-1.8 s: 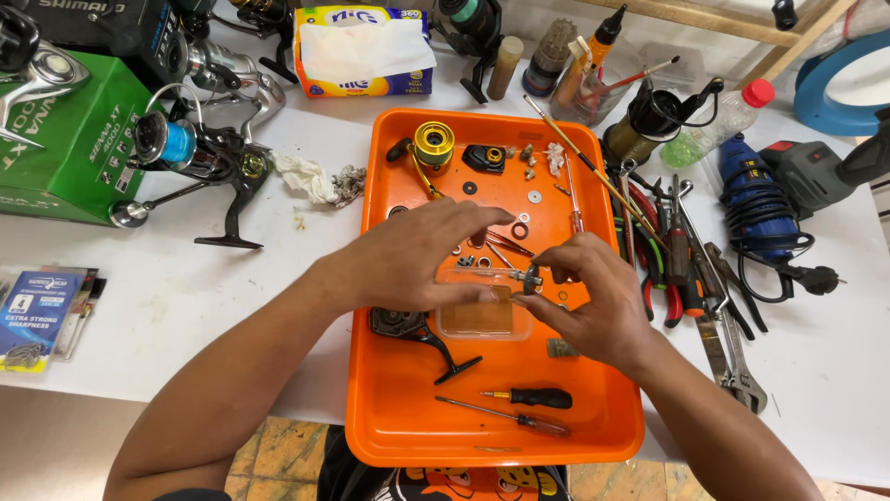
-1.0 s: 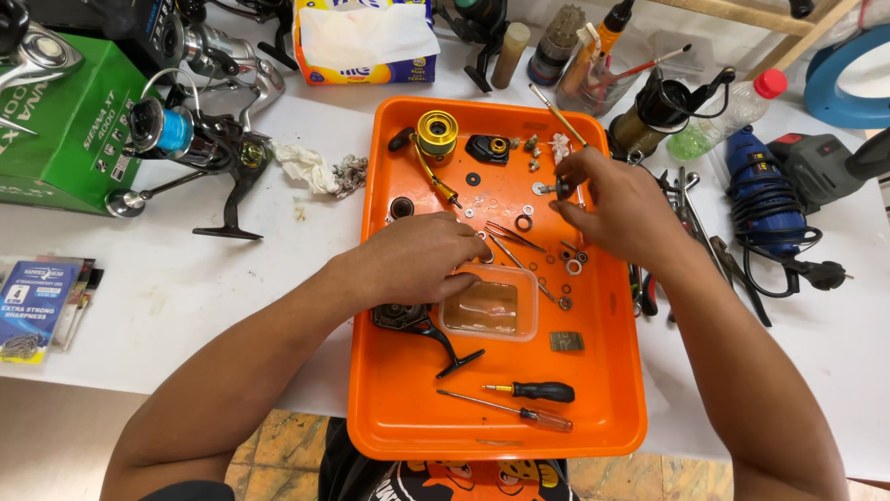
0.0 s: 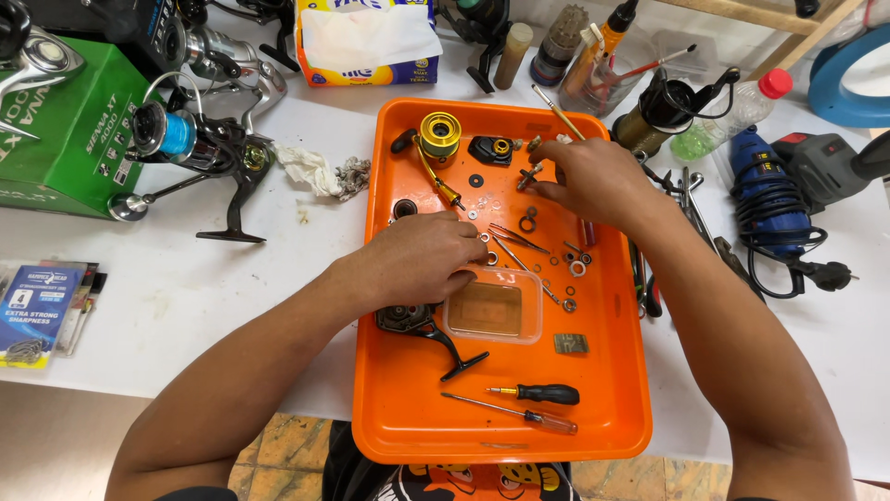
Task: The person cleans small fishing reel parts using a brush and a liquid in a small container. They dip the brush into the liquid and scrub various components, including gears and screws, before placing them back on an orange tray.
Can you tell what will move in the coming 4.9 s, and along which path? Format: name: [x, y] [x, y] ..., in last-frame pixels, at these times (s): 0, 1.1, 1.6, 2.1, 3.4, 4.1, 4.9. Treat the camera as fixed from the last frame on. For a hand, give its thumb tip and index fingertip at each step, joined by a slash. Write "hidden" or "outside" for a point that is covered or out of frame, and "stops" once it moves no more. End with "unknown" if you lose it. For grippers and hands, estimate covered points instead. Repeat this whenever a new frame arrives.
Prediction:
left hand: [472, 277]/[471, 263] [476, 244]/[472, 229] [477, 195]/[479, 189] [464, 187]/[475, 177] [419, 234]/[412, 220] [469, 246]/[463, 233] [468, 225]/[460, 218]
right hand: [541, 187]/[537, 161] [560, 259]/[559, 248] [558, 254]/[556, 246] [556, 254]/[550, 247] [564, 248]/[560, 240] [615, 207]/[615, 198] [606, 207]/[604, 196]

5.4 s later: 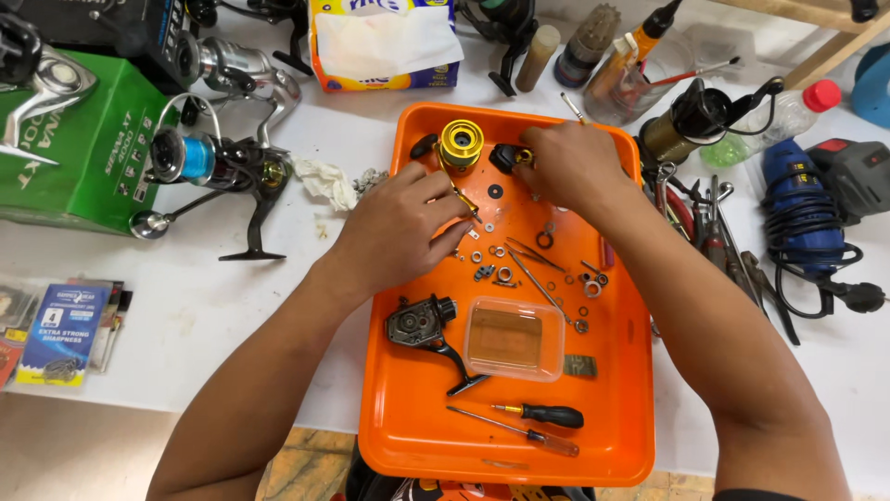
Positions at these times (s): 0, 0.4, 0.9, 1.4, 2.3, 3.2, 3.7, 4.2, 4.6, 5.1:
dark reel side cover: [509, 159] [510, 156] [516, 153] [526, 307] [510, 334] [522, 336] [544, 292] [533, 311] [518, 318] [511, 330]
long wooden-handled brush: [573, 107] [573, 107] [573, 107] [573, 107] [573, 107] [573, 107] [573, 107] [573, 107] [573, 107] [630, 176]
left hand: [465, 223]/[459, 217] [467, 219]/[458, 214] [468, 216]/[464, 212] [509, 284]/[505, 272] [504, 319]/[483, 315] [531, 315]/[508, 313] [533, 300]/[506, 291] [536, 299]/[507, 287] [512, 334]/[515, 288] [493, 346]/[503, 299]
right hand: [523, 169]/[534, 151] [519, 171]/[538, 152] [533, 147]/[545, 144] [552, 297]/[536, 284] [529, 324]/[534, 312] [529, 328]/[539, 324] [549, 300]/[560, 309] [550, 303]/[558, 306] [533, 310]/[549, 312] [635, 192]/[647, 167]

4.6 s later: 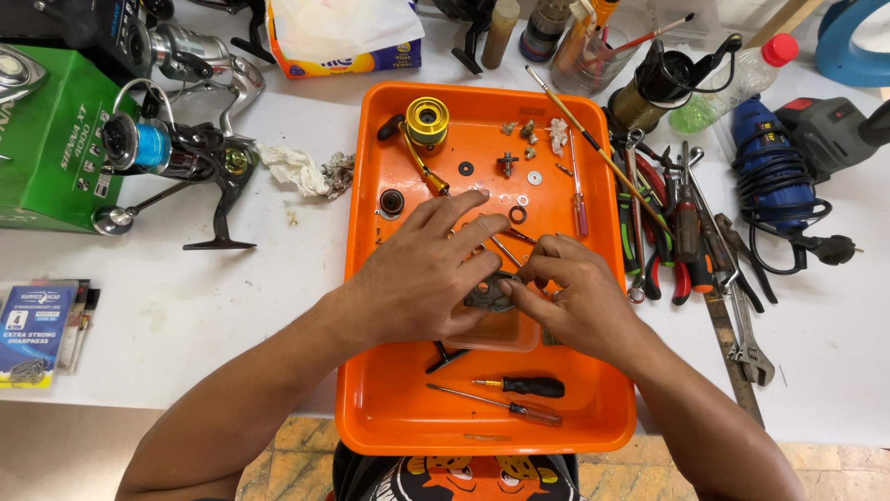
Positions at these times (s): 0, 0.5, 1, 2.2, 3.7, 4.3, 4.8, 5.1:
dark reel side cover: [489, 294] [486, 309] [483, 306] [491, 305] [493, 312] stops
long wooden-handled brush: [595, 147] [592, 142] [569, 109] [610, 266] [619, 295] [646, 314] [657, 318] [654, 329]
left hand: [486, 311]/[483, 263] [470, 327]/[475, 278] [469, 324]/[472, 287] [469, 316]/[479, 285] [478, 294]/[474, 296] [480, 289]/[476, 295] [483, 292]/[478, 294] [485, 296]/[484, 295]
right hand: [505, 285]/[521, 285] [598, 156]/[607, 129] [601, 132]/[590, 120] [524, 307]/[521, 302] [522, 322]/[523, 325] [521, 317]/[517, 320] [520, 312]/[508, 313] [519, 315]/[511, 316]

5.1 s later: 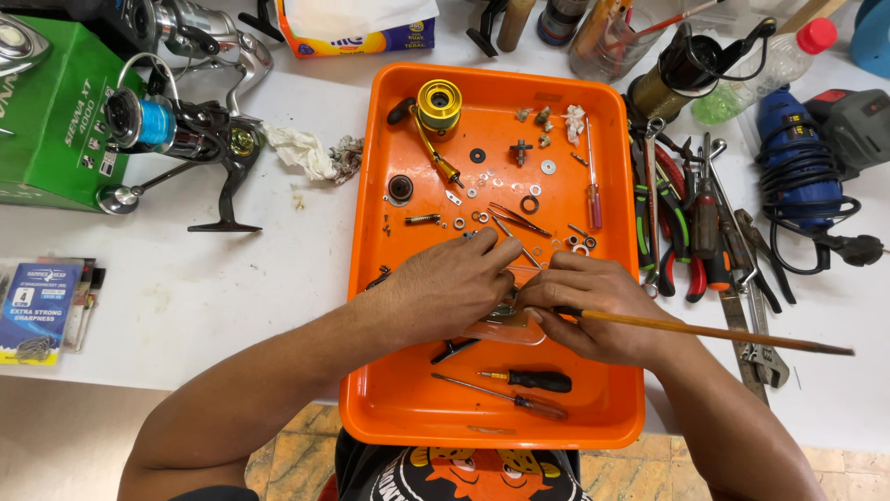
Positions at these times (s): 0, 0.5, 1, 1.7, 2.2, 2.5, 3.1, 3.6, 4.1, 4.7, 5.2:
dark reel side cover: [503, 305] [502, 304] [500, 306] [499, 297] [496, 303] [497, 301] [495, 300] [499, 300] [501, 295] [501, 291] [498, 288]
long wooden-handled brush: [670, 327] [668, 312] [664, 327] [658, 368] [646, 336] [643, 320] [645, 305] [644, 307] [683, 287] [654, 306] [646, 298]
small clear plastic container: [503, 309] [503, 309] [503, 309] [499, 296] [499, 293] [498, 291] stops
left hand: [493, 287]/[492, 286] [489, 294]/[488, 282] [490, 290]/[490, 280] [482, 308]/[488, 277] [478, 309]/[491, 277] [478, 306]/[492, 276] [481, 309]/[491, 280] [482, 306]/[485, 277] [479, 304]/[491, 270] [483, 308]/[487, 268] [480, 302]/[485, 265]
right hand: [528, 308]/[520, 308] [529, 306]/[526, 308] [520, 306]/[509, 302] [516, 316]/[510, 314] [510, 305]/[505, 303] [512, 295]/[514, 296] [507, 297]/[507, 297] [508, 295]/[506, 292] [534, 283]/[528, 289] [529, 285]/[530, 290] [524, 284]/[531, 288]

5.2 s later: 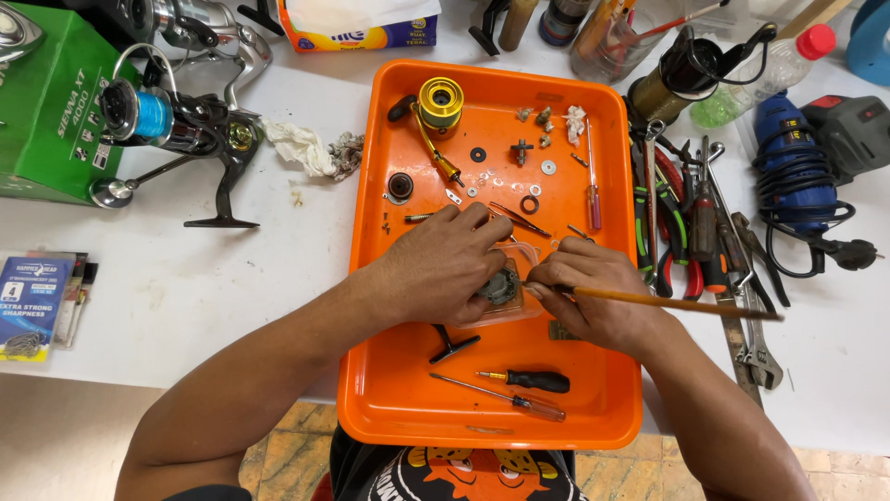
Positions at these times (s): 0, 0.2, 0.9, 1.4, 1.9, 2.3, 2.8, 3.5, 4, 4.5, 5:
long wooden-handled brush: [648, 299] [646, 279] [661, 228] [643, 257] [659, 248] [657, 255] [662, 277] [663, 262] [660, 257] [657, 282] [645, 289]
left hand: [480, 301]/[485, 264] [478, 301]/[485, 266] [478, 299]/[483, 271] [479, 295]/[482, 270] [482, 290]/[483, 271] [494, 282]/[486, 275] [491, 280]/[490, 275] [494, 278]/[486, 278] [495, 280]/[485, 277] [494, 279]/[485, 278] [489, 275]/[483, 275]
right hand: [525, 283]/[532, 287] [525, 282]/[530, 286] [536, 274]/[531, 288] [524, 285]/[527, 291] [525, 285]/[518, 292] [521, 285]/[512, 289] [520, 291]/[510, 292] [525, 289]/[516, 292] [522, 284]/[516, 290] [523, 297]/[519, 302] [522, 299]/[525, 302]

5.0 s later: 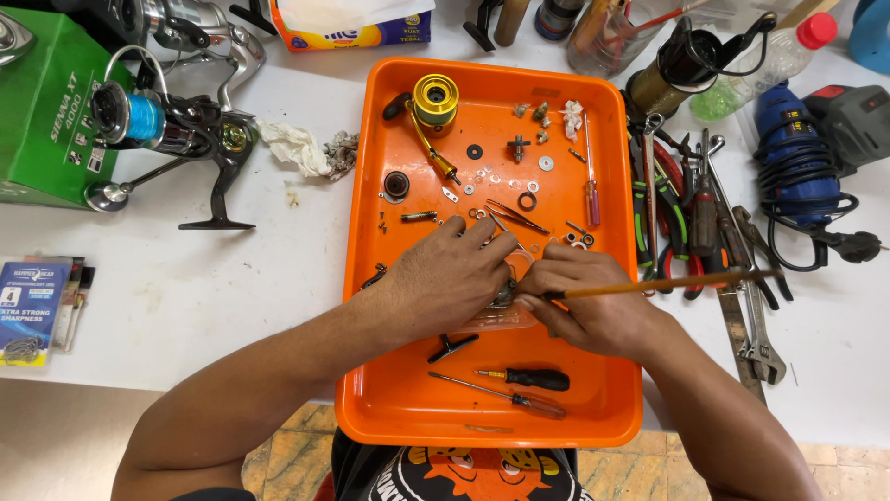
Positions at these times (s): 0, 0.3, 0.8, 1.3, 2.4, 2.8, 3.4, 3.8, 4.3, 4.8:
dark reel side cover: [503, 294] [504, 283] [500, 273] [503, 270] [504, 272] [508, 265] stops
long wooden-handled brush: [644, 287] [659, 290] [676, 291] [663, 329] [661, 323] [690, 260] [708, 241] [703, 224] [686, 256] [669, 299]
left hand: [488, 274]/[482, 274] [491, 267]/[487, 266] [484, 253]/[479, 253] [487, 257]/[478, 252] [497, 247]/[483, 255] [490, 259]/[475, 253] [488, 250]/[476, 251] [491, 255]/[480, 252] [492, 264]/[485, 251] [491, 251]/[482, 247]
right hand: [520, 298]/[523, 301] [527, 284]/[528, 287] [525, 287]/[519, 288] [519, 291]/[513, 284] [518, 297]/[514, 293] [549, 271]/[541, 277] [554, 255]/[538, 259] [547, 252]/[527, 251] [529, 277]/[527, 265] [513, 281]/[506, 272]

